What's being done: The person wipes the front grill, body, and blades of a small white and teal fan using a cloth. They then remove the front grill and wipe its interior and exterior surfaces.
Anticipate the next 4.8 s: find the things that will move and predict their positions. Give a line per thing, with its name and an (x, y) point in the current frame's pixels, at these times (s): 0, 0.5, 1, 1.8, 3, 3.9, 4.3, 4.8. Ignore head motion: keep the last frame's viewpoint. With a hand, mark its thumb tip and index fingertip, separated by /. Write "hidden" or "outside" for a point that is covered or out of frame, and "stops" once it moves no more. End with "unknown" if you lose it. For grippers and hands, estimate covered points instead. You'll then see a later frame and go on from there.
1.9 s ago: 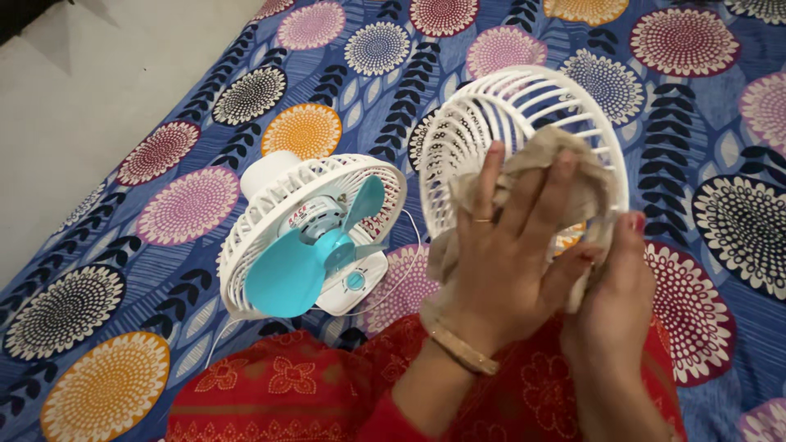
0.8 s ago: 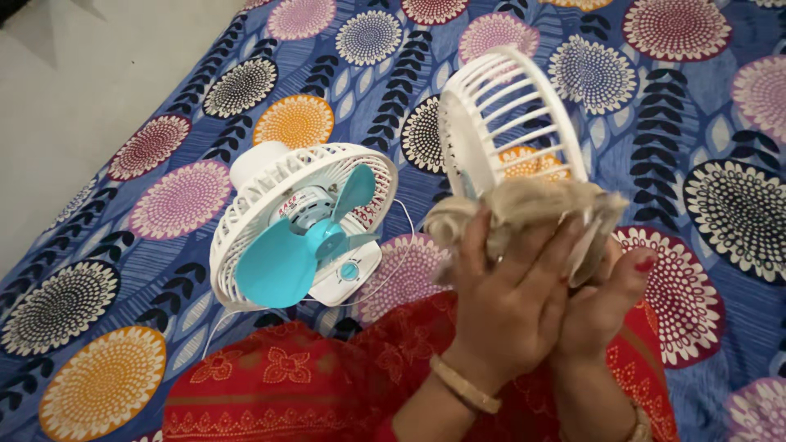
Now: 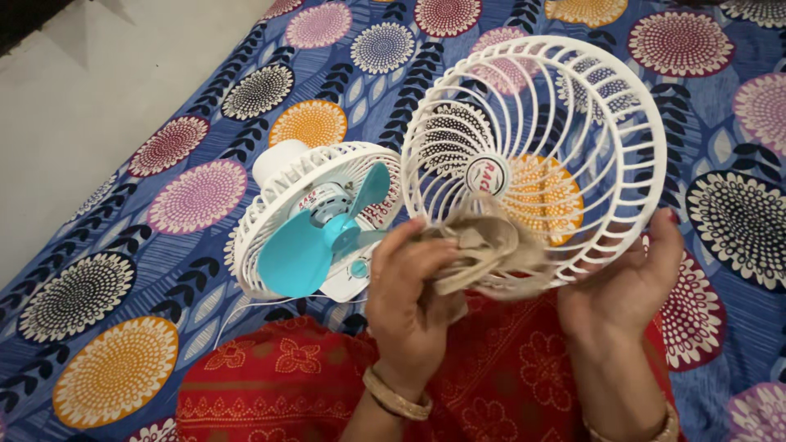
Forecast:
white fan front grill: (531, 166) (533, 163) (535, 157) (533, 152) (546, 154) (531, 166) (528, 166) (535, 179)
beige cloth: (485, 249) (395, 247) (510, 248) (538, 241) (519, 219) (537, 178) (540, 178) (459, 259)
left hand: (448, 273)/(452, 254) (323, 254)/(360, 219) (528, 289)/(528, 237) (558, 237)/(559, 158) (521, 196)/(504, 139) (551, 92)/(547, 50) (543, 107)/(494, 53) (413, 222)/(380, 154)
right hand: (668, 217)/(618, 179) (671, 214)/(624, 177) (674, 204)/(617, 167) (669, 192)/(605, 166) (663, 199)/(612, 161) (626, 233)/(570, 227) (568, 245)/(554, 261) (713, 224)/(666, 196)

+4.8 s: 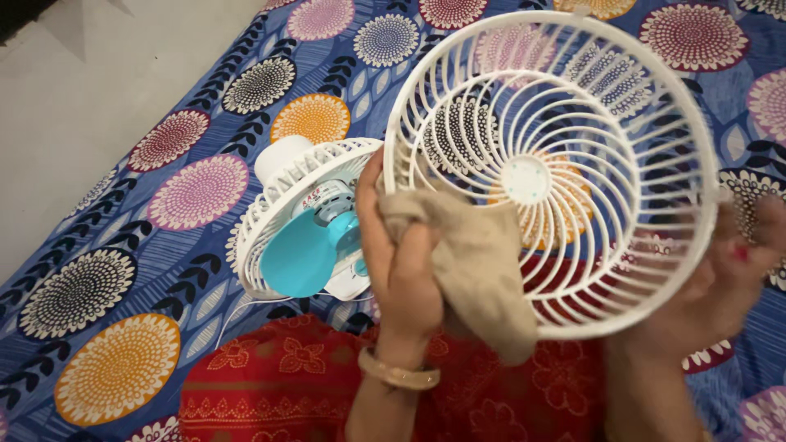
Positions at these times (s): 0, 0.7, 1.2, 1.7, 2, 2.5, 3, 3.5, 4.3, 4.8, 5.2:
white fan front grill: (547, 176) (474, 252) (452, 271) (470, 271) (480, 269) (468, 275) (467, 280) (469, 274) (451, 292) (445, 296) (454, 298)
beige cloth: (467, 260) (291, 288) (422, 318) (422, 320) (423, 321) (400, 322) (413, 315) (420, 310) (401, 281) (444, 272) (453, 277)
left hand: (419, 222)/(383, 151) (307, 292)/(295, 247) (508, 379)/(477, 281) (487, 370)/(468, 287) (471, 361)/(496, 303) (440, 345)/(391, 314) (451, 347)/(435, 292) (455, 346)/(438, 288) (450, 295)/(402, 226) (503, 286)/(454, 227) (525, 311)/(519, 247)
right hand: (736, 222)/(683, 192) (607, 290)/(572, 224) (585, 313)/(557, 253) (605, 317)/(577, 253) (605, 301)/(582, 232) (605, 320)/(580, 256) (603, 322)/(577, 260) (599, 319)/(574, 255) (588, 332)/(563, 270) (570, 321)/(547, 252) (586, 316)/(555, 262)

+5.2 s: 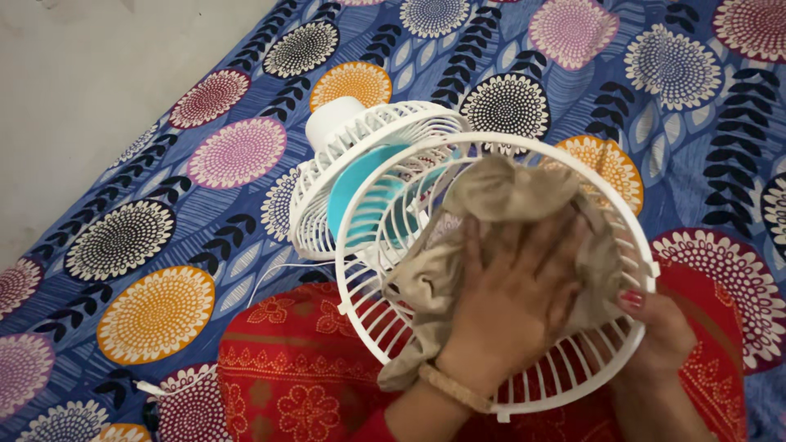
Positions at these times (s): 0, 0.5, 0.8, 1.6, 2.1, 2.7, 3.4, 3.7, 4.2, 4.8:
white fan front grill: (494, 271) (486, 265) (483, 272) (494, 267) (505, 250) (517, 239) (498, 255) (484, 262) (493, 255) (515, 245)
beige cloth: (504, 246) (491, 240) (484, 252) (450, 243) (489, 268) (447, 233) (542, 246) (463, 223) (540, 237) (439, 250)
left hand: (576, 284)/(577, 220) (526, 230)/(486, 170) (584, 299)/(582, 228) (525, 232)/(472, 169) (575, 349)/(592, 300) (489, 303)/(461, 234) (557, 339)/(564, 298) (532, 278)/(479, 214) (557, 317)/(564, 268) (442, 296)/(441, 254)
right hand: (634, 297)/(602, 244) (615, 296)/(593, 220) (609, 291)/(584, 228) (610, 299)/(594, 227) (643, 288)/(627, 212) (657, 299)/(625, 233) (641, 293)/(608, 234) (619, 310)/(592, 240) (629, 301)/(584, 234) (645, 318)/(631, 228)

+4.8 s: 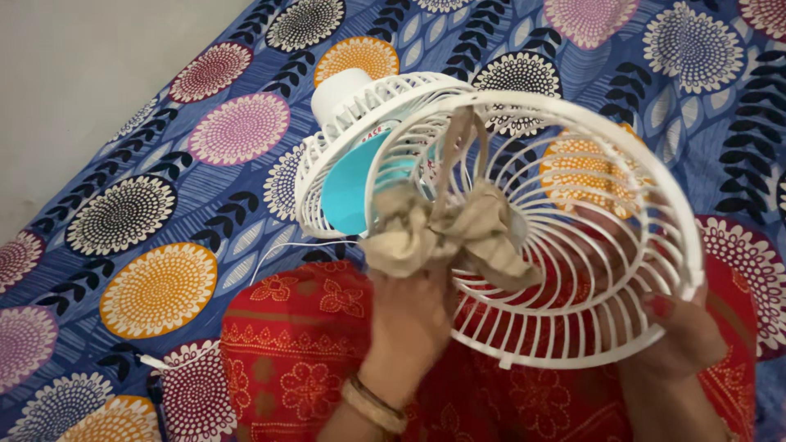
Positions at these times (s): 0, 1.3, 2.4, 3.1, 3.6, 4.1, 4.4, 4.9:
white fan front grill: (528, 230) (555, 208) (477, 247) (500, 246) (503, 200) (512, 222) (500, 233) (517, 234)
beige cloth: (448, 233) (507, 263) (475, 298) (492, 203) (492, 211) (476, 175) (467, 228) (454, 234)
left hand: (450, 280)/(451, 237) (529, 315)/(504, 261) (372, 321)/(377, 255) (391, 313)/(399, 227) (386, 247)/(402, 176) (394, 260)/(417, 195) (386, 260)/(414, 195) (405, 257)/(425, 195)
right hand: (664, 307)/(652, 214) (695, 280)/(666, 206) (491, 375)/(479, 320) (463, 241)/(493, 175) (497, 236)/(501, 193) (462, 208)/(458, 166) (459, 287)/(443, 250) (452, 285)/(436, 255)

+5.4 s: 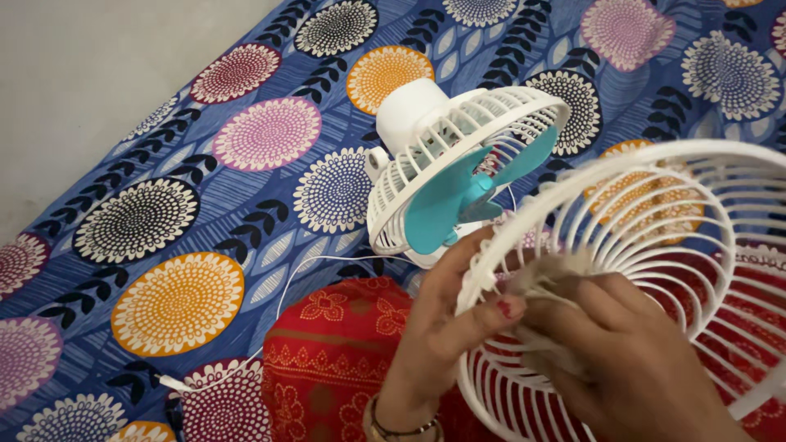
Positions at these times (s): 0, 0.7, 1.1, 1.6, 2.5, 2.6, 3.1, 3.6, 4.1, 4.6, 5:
white fan front grill: (632, 292) (617, 261) (614, 244) (624, 247) (600, 227) (606, 236) (624, 270) (642, 284) (601, 258) (615, 257) (608, 248)
beige cloth: (547, 295) (496, 314) (579, 286) (637, 251) (671, 294) (692, 258) (520, 292) (631, 240) (637, 297) (525, 339) (605, 333)
left hand: (504, 306)/(507, 236) (467, 293)/(480, 220) (465, 303)/(482, 222) (508, 325)/(494, 223) (471, 312)/(476, 240) (461, 322)/(470, 245) (478, 323)/(483, 230) (491, 331)/(508, 228) (427, 302)/(468, 250) (447, 293)/(473, 237) (443, 300)/(469, 242)
right hand: (539, 364)/(526, 312) (482, 367)/(465, 324) (579, 301)/(574, 259) (618, 272)/(648, 201) (665, 298)/(676, 235) (695, 274)/(721, 203) (490, 335)/(470, 291) (623, 245)/(640, 189) (615, 317)/(641, 284) (506, 394)/(489, 366) (592, 369)/(586, 321)

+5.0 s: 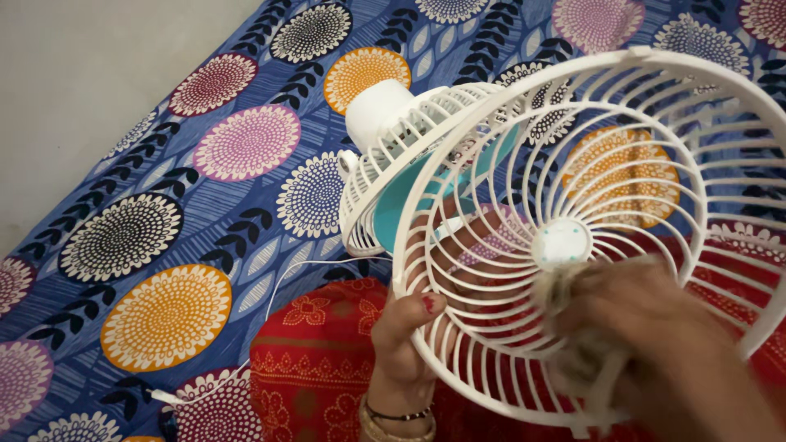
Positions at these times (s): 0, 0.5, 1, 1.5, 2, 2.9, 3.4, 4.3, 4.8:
white fan front grill: (582, 239) (590, 242) (604, 258) (615, 268) (606, 263) (654, 309) (639, 301) (614, 243) (584, 233)
beige cloth: (583, 325) (538, 320) (551, 275) (592, 212) (490, 347) (639, 244) (687, 316) (484, 367) (617, 299)
left hand: (422, 302)/(446, 241) (427, 298)/(453, 243) (458, 305)/(468, 221) (460, 303)/(485, 232) (451, 294)/(468, 234) (526, 341)/(528, 244) (497, 333)/(510, 229) (446, 311)/(448, 228) (438, 308)/(433, 209)
right hand: (573, 363)/(563, 315) (535, 377)/(517, 340) (549, 279)/(543, 247) (564, 219)/(617, 151) (487, 405)/(476, 359) (688, 263)/(650, 217) (682, 357)/(675, 314) (473, 399)/(479, 341) (630, 348)/(599, 332)

